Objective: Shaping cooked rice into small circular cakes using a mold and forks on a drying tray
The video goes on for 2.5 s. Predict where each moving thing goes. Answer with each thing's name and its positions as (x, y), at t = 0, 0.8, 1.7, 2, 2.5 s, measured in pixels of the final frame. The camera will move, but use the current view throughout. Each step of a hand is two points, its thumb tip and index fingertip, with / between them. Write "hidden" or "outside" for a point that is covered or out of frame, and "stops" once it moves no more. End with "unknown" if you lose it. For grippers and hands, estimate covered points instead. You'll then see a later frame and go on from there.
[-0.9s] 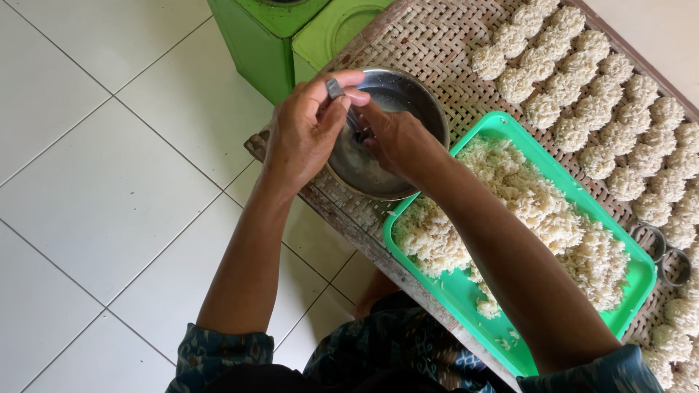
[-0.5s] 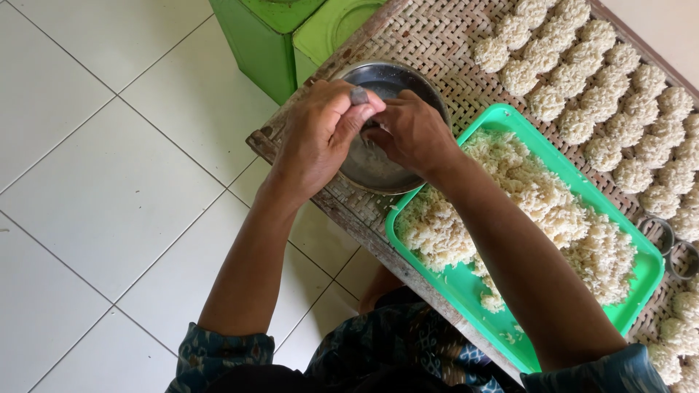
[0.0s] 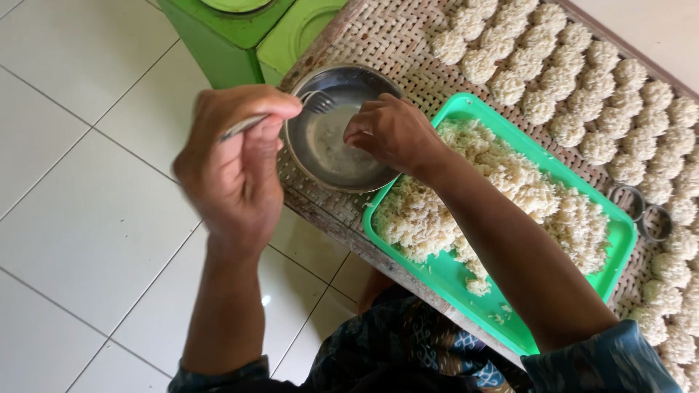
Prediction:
metal fork: (275, 112) (245, 116) (256, 124) (261, 124) (279, 121)
stainless steel bowl: (347, 128) (358, 124) (352, 88) stops
left hand: (288, 114)/(298, 105) (228, 126)/(236, 111) (235, 135)/(248, 119) (236, 135)/(248, 118) (257, 134)/(268, 119)
right hand: (349, 140)/(351, 136) (345, 178)/(336, 166) (342, 141)/(339, 120) (369, 150)/(335, 127) (407, 257)/(372, 225)

